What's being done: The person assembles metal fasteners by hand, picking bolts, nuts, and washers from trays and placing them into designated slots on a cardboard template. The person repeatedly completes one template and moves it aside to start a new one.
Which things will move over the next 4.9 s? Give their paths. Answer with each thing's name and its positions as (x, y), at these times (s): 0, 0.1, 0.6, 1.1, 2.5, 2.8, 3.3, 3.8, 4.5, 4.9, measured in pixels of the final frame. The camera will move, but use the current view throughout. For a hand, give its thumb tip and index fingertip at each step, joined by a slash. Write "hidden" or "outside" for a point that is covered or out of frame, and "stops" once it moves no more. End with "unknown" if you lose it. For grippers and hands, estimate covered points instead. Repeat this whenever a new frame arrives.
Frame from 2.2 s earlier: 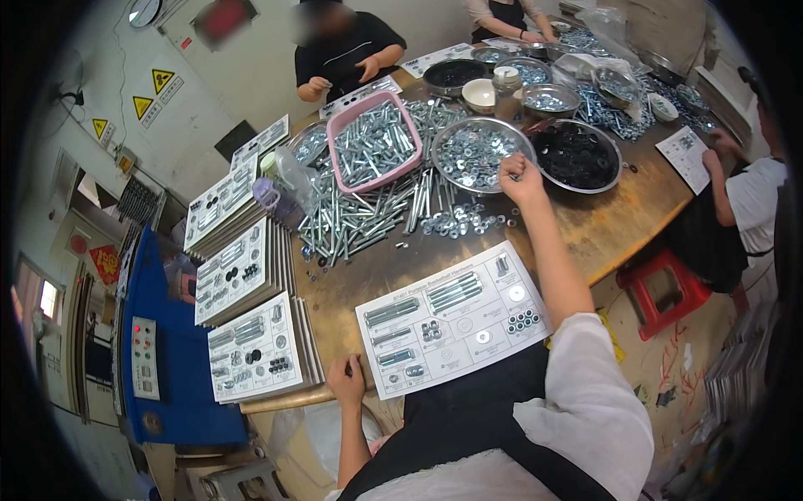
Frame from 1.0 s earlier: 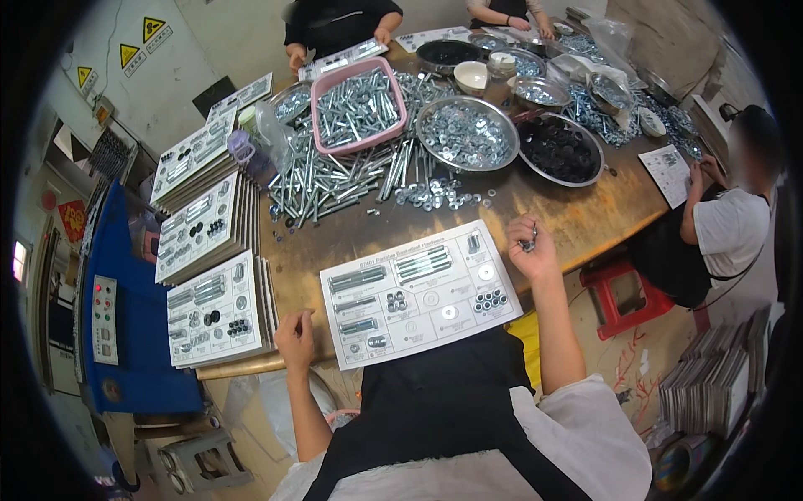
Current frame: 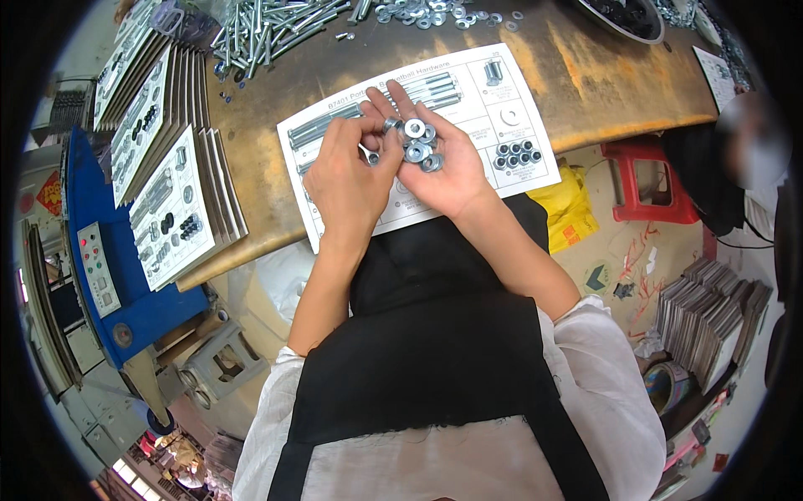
handful of silver washers: (418, 143) (418, 141) (416, 149) (413, 156) (426, 223) (429, 229) (392, 215) (405, 208) (410, 270) (409, 255)
small stack of silver washers: hidden hidden hidden hidden hidden hidden hidden (377, 218) (414, 188) (423, 178)
left hand: (393, 136)/(379, 130) (398, 133)/(385, 124) (380, 147)/(411, 115) (381, 156)/(384, 125) (393, 261)/(410, 232) (394, 262)/(403, 238) (351, 235)/(334, 217) (364, 226)/(350, 207) (410, 197)/(408, 181) (416, 186)/(419, 169)
right hand: (420, 106)/(385, 90) (418, 103)/(384, 85) (416, 105)/(389, 105) (413, 109)/(377, 106) (418, 256)/(417, 241) (418, 258)/(411, 245) (368, 245)/(357, 217) (375, 233)/(365, 210) (394, 301)/(383, 289) (390, 284)/(381, 271)

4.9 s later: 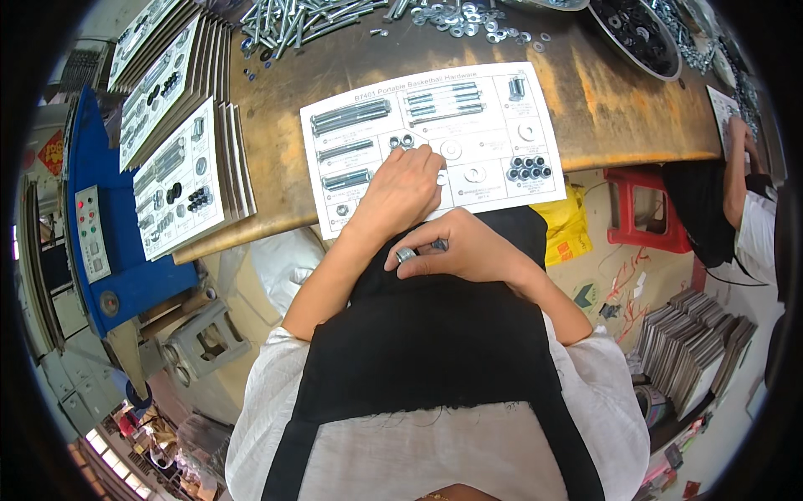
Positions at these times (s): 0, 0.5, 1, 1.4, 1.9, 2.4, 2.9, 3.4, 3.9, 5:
handful of silver washers: (424, 249) (446, 211) (448, 212) (450, 203) (413, 256) (438, 216) (452, 220) (462, 192) (469, 186) (482, 188)
small stack of silver washers: hidden hidden hidden (416, 199) (421, 182) stops
small stack of silver washers: hidden hidden hidden hidden hidden hidden hidden (427, 179) (445, 170) (412, 184)
left hand: (433, 185)/(439, 168) (410, 221)/(407, 195) (408, 212)/(414, 190) (408, 212)/(407, 178) (420, 193)/(423, 176) (391, 220)/(399, 196) (435, 229)/(436, 197) (427, 196)/(425, 164) (442, 184)/(449, 156) (421, 200)/(414, 160)
right hand: (403, 275)/(395, 261) (410, 226)/(402, 199) (411, 227)/(403, 205) (417, 220)/(406, 212) (391, 289)/(384, 279) (408, 240)/(407, 216) (415, 245)/(415, 209) (466, 142)/(418, 137) (477, 132)/(437, 111) (431, 185)/(420, 172)

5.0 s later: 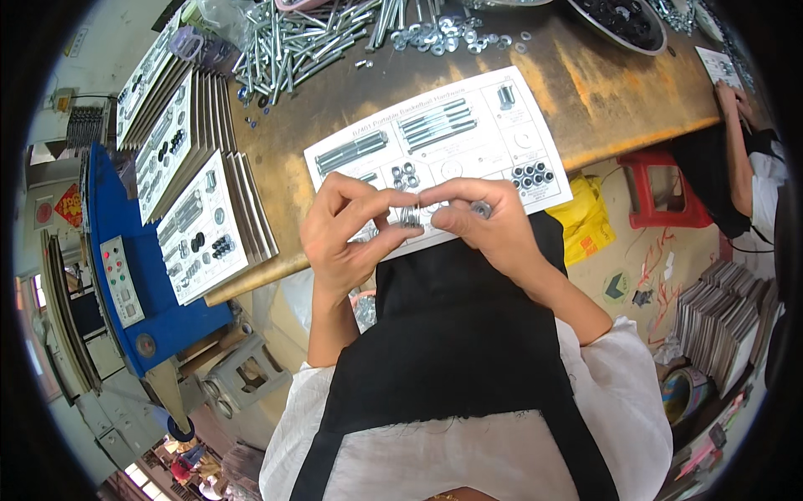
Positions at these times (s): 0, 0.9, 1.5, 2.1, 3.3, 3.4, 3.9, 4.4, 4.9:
handful of silver washers: (478, 209) (482, 197) (485, 190) (468, 198) (445, 228) (444, 221) (446, 226) (453, 219) (458, 179)
small stack of silver washers: hidden hidden hidden hidden hidden hidden hidden (429, 227) (398, 209)
left hand: (421, 229)/(406, 194) (416, 224)/(418, 207) (404, 233)/(411, 222) (451, 195)/(440, 183) (416, 246)/(424, 222) (423, 238)/(419, 210) (431, 237)/(416, 225) (424, 227)/(423, 211) (395, 220)/(394, 202)
right hand: (427, 215)/(417, 203) (450, 161)/(426, 180) (463, 150)/(431, 166) (469, 149)/(425, 137) (425, 241)/(417, 239) (426, 235)/(417, 229) (428, 244)/(414, 227) (425, 232)/(417, 220) (462, 186)/(429, 185)

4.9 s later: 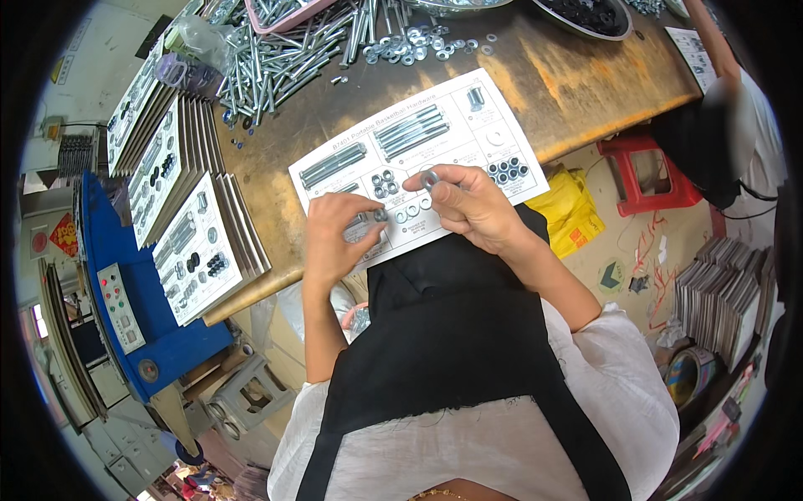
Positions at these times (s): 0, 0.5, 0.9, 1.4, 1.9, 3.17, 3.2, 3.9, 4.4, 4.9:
handful of black washers: hidden hidden hidden hidden hidden (588, 12) (594, 17) (436, 161) (415, 172) (424, 164)
left hand: (378, 226)/(376, 209) (389, 232)/(385, 214) (345, 220)/(338, 205) (305, 234)/(304, 227) (299, 238)/(301, 235) (293, 242)/(295, 242) (292, 242)/(295, 242) (443, 172)/(426, 155) (416, 181)/(402, 165) (436, 181)/(418, 159)
right hand: (433, 185)/(405, 188) (436, 167)/(415, 177) (465, 76)/(457, 78) outside (570, 16)/(585, 2) outside outside/(592, 0) (434, 138)/(418, 141) (417, 154)/(396, 151) (428, 148)/(405, 139)

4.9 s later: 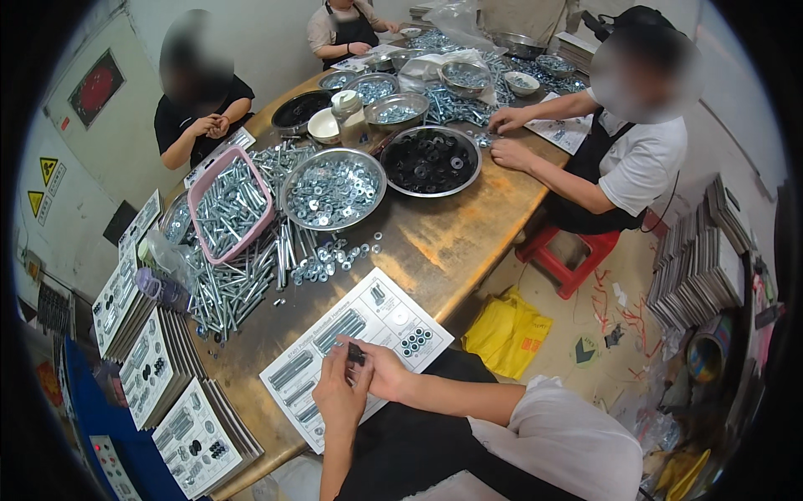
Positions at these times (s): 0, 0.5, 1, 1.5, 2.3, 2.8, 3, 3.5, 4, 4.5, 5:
handful of black washers: (355, 354) (332, 379) (340, 383) (355, 387) (358, 421) (356, 385) (357, 393) (361, 381) (367, 425) hidden hidden
small stack of black washers: hidden hidden hidden hidden hidden hidden hidden (353, 384) (355, 365) stops
left hand: (365, 365)/(348, 353) (342, 389)/(334, 372) (348, 399)/(327, 376) (352, 400)/(335, 379) (370, 359)/(364, 346) (354, 398)/(339, 380) (354, 404)/(341, 384) (360, 396)/(346, 375) (359, 375)/(351, 358) (312, 376)/(305, 365) (309, 443)/(300, 430)
right hand: (355, 341)/(338, 339) (339, 377)/(327, 380) (350, 398)/(333, 386) (358, 399)/(344, 382) (371, 436)/(354, 423) (356, 401)/(344, 384) (355, 407)/(344, 393) (358, 389)/(348, 383) (375, 437)/(362, 434) (402, 327)/(386, 340) (416, 281)/(411, 282)

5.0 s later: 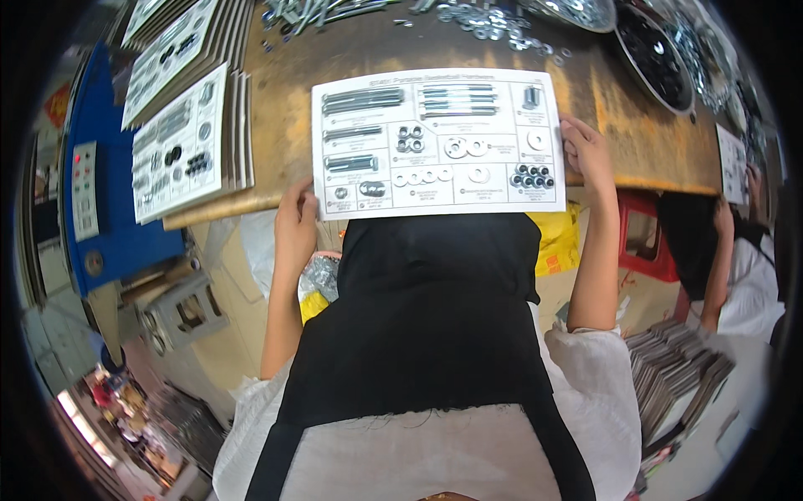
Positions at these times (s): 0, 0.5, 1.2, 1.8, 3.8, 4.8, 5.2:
cardboard hardware template: (438, 144) (427, 143) (217, 127) (178, 149) (171, 146) stops
cardboard hardware template: (731, 165) (731, 165) (731, 165) (731, 165) (645, 161) (546, 161) (457, 142)
left hand: (313, 202)/(312, 181) (316, 206)/(312, 169) (148, 200)/(147, 172) (134, 211)/(134, 188) unknown
right hand: (564, 124)/(555, 119) (565, 112)/(562, 123) (306, 43)/(308, 48) (220, 102)/(226, 105) (676, 205)/(668, 203) (578, 212)/(571, 218) (499, 193)/(493, 214)

